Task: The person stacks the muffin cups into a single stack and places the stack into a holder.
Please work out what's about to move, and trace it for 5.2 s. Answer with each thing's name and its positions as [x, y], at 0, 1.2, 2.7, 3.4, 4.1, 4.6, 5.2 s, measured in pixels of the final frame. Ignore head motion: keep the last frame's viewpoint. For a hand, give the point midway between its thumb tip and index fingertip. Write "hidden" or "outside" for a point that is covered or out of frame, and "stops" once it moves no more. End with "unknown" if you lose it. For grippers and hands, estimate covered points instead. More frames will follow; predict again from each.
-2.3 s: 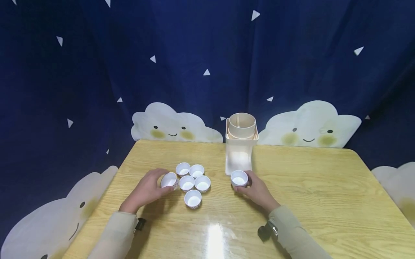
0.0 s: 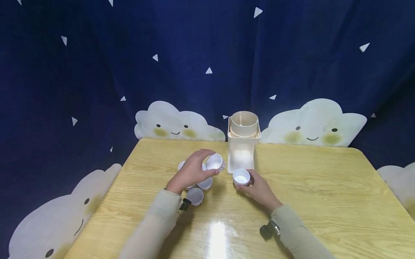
white muffin cup: [215, 163] [238, 170] [241, 176] stops
left hand: [219, 162] [241, 170] [241, 173] [238, 171] [230, 168] [221, 167] [200, 164]

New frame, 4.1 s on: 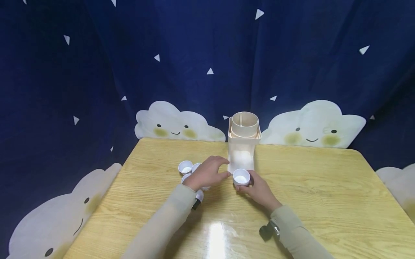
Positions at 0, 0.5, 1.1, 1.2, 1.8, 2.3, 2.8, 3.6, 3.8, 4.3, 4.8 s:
white muffin cup: [185, 168] [185, 168] [185, 168] [185, 168] [185, 168] [185, 168] [185, 168] [184, 167] [184, 165] [189, 160] [194, 160]
left hand: [231, 168] [221, 167] [201, 164] [198, 164] [186, 164] [189, 167] [188, 167] [187, 166] [187, 164] [192, 160] [198, 160]

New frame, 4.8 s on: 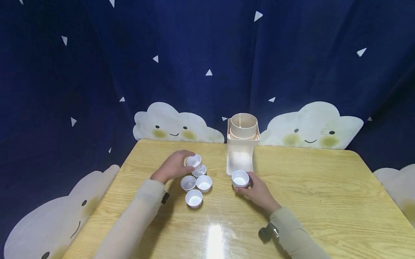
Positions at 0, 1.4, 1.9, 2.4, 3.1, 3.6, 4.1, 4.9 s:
white muffin cup: [193, 162] [221, 165] [233, 167] [236, 169] [238, 173] [241, 178] stops
left hand: [197, 161] [224, 164] [235, 166] [239, 169] [241, 174] [241, 172] [236, 170] [222, 169]

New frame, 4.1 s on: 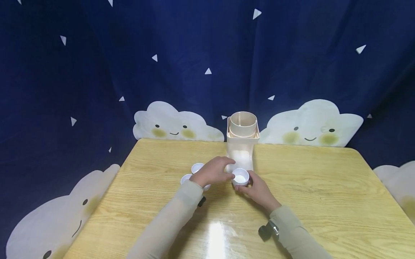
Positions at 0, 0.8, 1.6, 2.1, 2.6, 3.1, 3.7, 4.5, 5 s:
left hand: [236, 169] [222, 167] [203, 167] [190, 172] [188, 179] [190, 182] stops

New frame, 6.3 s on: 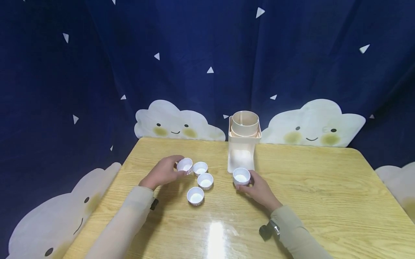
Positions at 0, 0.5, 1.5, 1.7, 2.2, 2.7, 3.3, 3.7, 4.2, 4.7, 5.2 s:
white muffin cup: [185, 166] [190, 162] [219, 156] [226, 159] [236, 164] [240, 171] [240, 171] [242, 176] stops
left hand: [188, 167] [194, 162] [223, 159] [230, 160] [239, 167] [241, 173] [241, 174] [239, 168] [229, 168] [217, 169] [204, 178]

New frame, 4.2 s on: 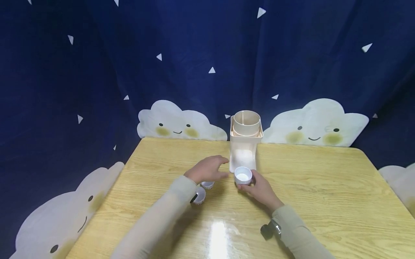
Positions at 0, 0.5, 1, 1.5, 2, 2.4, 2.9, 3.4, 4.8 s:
white muffin cup: [199, 195] [199, 195] [199, 195] [199, 195] [197, 194] [197, 193] [198, 193] [197, 194] [198, 179]
left hand: [230, 167] [219, 169] [206, 177] [201, 185] [201, 192] [201, 197] [201, 197] [200, 198] [203, 179]

